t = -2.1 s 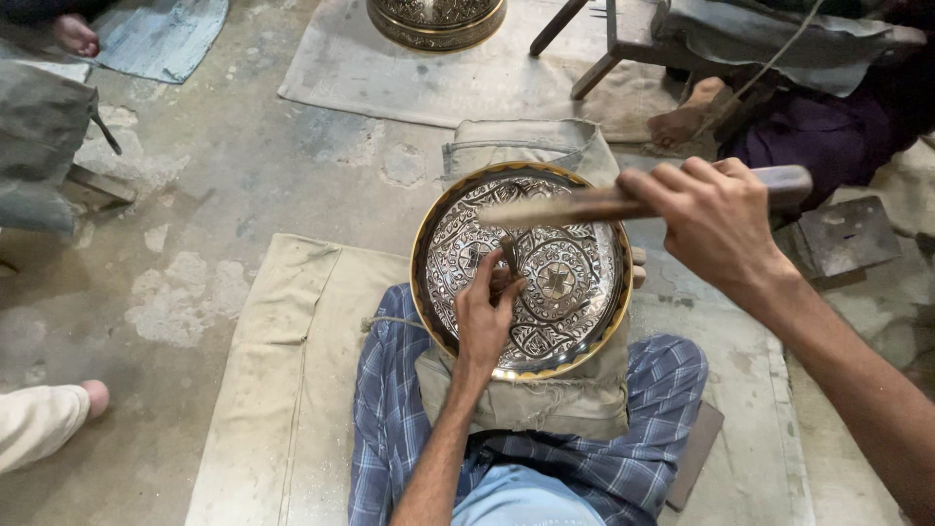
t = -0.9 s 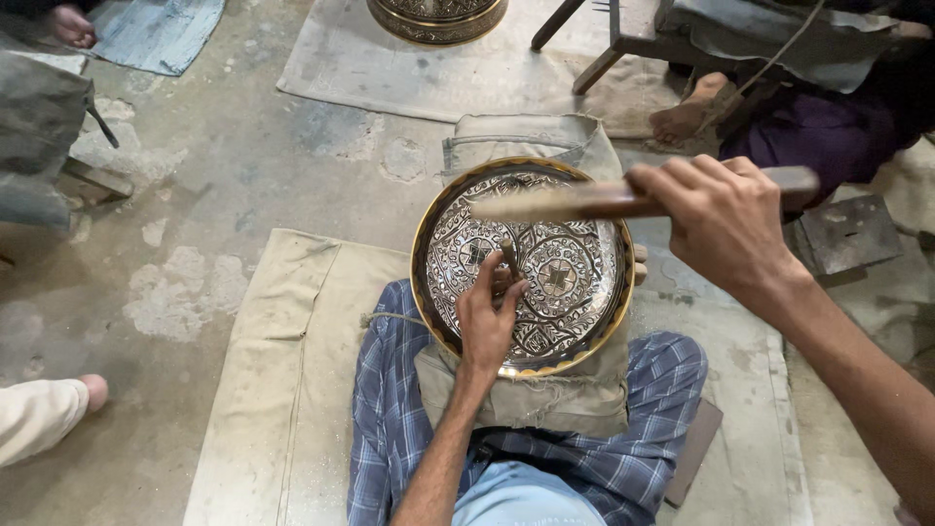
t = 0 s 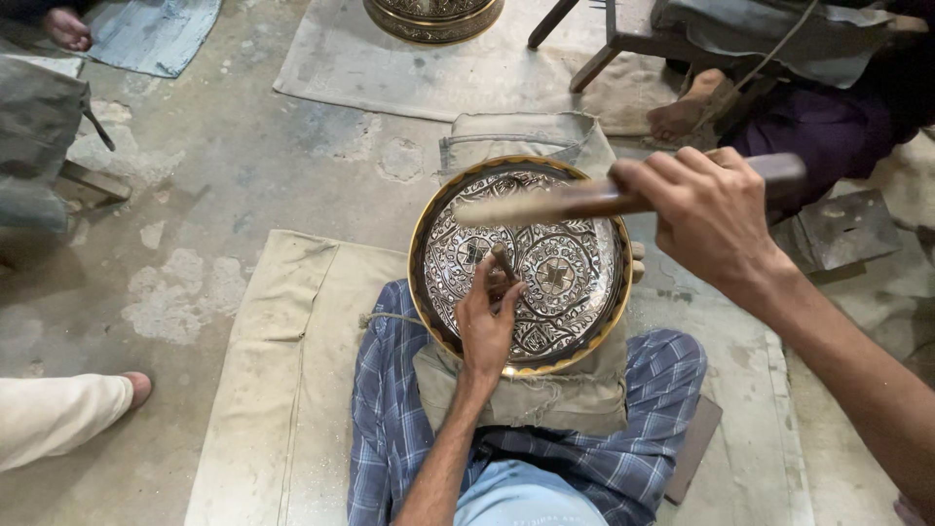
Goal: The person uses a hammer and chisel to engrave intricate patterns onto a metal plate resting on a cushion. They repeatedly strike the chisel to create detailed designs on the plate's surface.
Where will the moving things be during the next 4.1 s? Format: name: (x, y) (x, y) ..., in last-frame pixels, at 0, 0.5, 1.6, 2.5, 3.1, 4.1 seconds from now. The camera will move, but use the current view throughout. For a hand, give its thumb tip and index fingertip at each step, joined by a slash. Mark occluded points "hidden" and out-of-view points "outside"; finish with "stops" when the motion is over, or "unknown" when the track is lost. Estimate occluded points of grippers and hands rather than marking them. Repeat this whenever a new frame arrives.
wooden mallet stick: (628, 193) (634, 208) (588, 171) (581, 177) (575, 194) (684, 211)
small metal chisel: (503, 263) (503, 268) (504, 274) (499, 276) stops
left hand: (518, 286)/(503, 257) (518, 289)/(504, 264) (523, 294)/(504, 267) (521, 295)/(508, 275) stops
right hand: (649, 194)/(622, 175) (650, 208)/(610, 186) (640, 206)/(620, 150) (638, 207)/(610, 159) (637, 207)/(608, 166) (700, 210)/(667, 189)

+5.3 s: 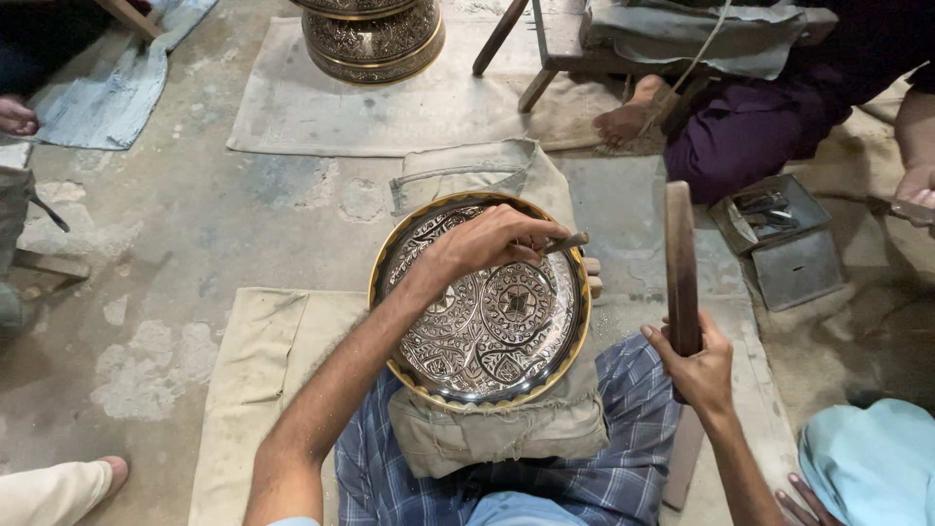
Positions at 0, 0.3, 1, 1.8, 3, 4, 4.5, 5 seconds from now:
wooden mallet stick: (682, 289) (657, 287) (633, 289) (631, 282) (691, 272) (643, 263) (620, 264) (612, 261)
small metal chisel: (564, 244) (564, 244) (564, 249) (565, 247) (557, 245) (548, 239) (544, 238) (540, 237)
left hand: (539, 265)/(570, 232) (541, 267)/(571, 234) (534, 263)/(571, 234) (533, 253)/(568, 234) (529, 260)/(560, 230) (521, 255)/(551, 225) (513, 248)/(545, 222) (516, 254)/(540, 219)
right hand: (645, 330)/(666, 323) (633, 329)/(651, 318) (634, 329)/(655, 314) (630, 328)/(648, 314) (642, 310)/(657, 296) (637, 310)/(659, 291) (634, 311)/(651, 288) (635, 307)/(646, 281)

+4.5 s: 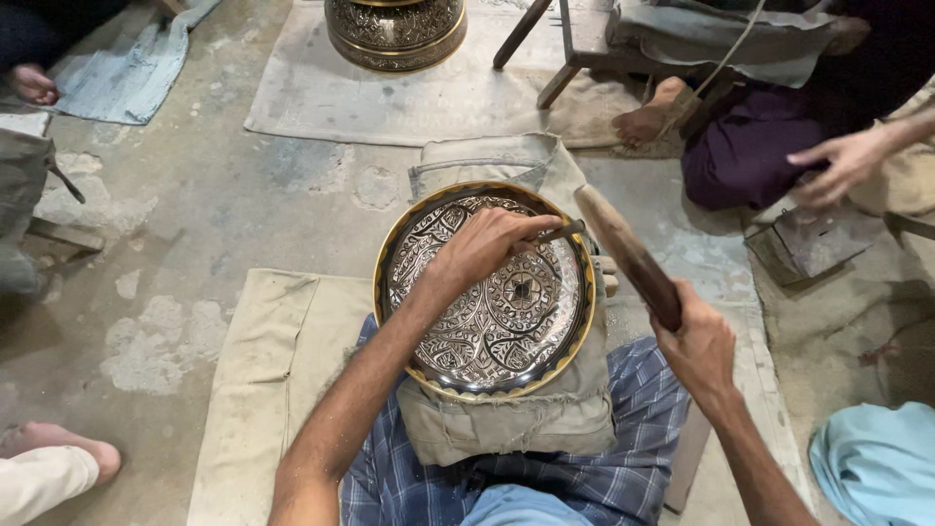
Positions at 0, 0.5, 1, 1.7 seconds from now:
wooden mallet stick: (634, 263) (626, 260) (658, 250) (677, 226)
right hand: (645, 311)/(664, 289) (646, 307)/(659, 282) (641, 301)/(662, 269) (653, 282)/(676, 274)

